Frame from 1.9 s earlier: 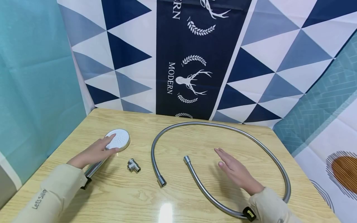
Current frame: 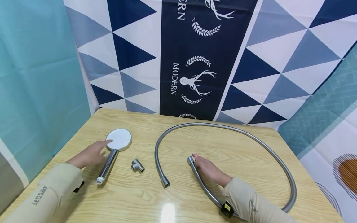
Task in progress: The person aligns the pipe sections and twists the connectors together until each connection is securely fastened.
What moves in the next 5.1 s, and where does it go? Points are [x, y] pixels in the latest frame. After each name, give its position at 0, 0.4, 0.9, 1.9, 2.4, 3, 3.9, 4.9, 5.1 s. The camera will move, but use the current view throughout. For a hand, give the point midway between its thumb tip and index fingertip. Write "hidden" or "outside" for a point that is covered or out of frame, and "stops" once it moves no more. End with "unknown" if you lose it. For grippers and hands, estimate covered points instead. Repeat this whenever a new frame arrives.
chrome shower head with round white face: [116, 146] [116, 145] [113, 146] [103, 155] [98, 153] [92, 142] [105, 133] [120, 132] [120, 132]
right hand: [200, 156] [200, 158] [197, 162] [197, 166] [196, 164] [189, 164] [188, 159] stops

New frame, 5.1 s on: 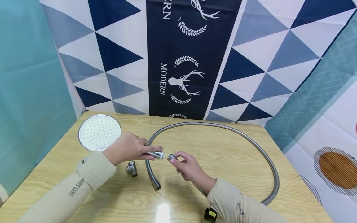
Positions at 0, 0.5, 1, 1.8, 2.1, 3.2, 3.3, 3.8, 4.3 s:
chrome shower head with round white face: [106, 137] [108, 136] [107, 139] [108, 141] [110, 141] [115, 142] stops
left hand: [164, 154] [165, 156] [164, 158] [165, 161] [165, 162] stops
right hand: [175, 161] [174, 162] [173, 166] [171, 167] [171, 168] [176, 169] stops

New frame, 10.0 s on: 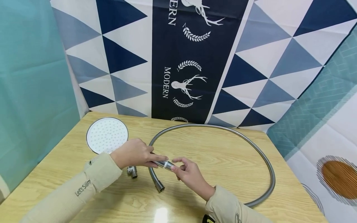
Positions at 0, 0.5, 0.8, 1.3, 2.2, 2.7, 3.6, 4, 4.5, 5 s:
right hand: [176, 166] [172, 171] [172, 168] [173, 166] [174, 172] [172, 172] [171, 171] [172, 170] [172, 170] [171, 173]

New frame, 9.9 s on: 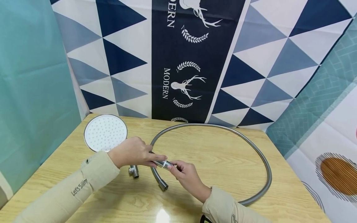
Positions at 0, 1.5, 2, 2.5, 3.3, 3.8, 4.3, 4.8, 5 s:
chrome shower head with round white face: [112, 138] [109, 141] [110, 142] [108, 143] [116, 143] [113, 145] [117, 145] stops
right hand: [172, 166] [170, 168] [170, 168] [171, 167] [176, 169] [179, 172] stops

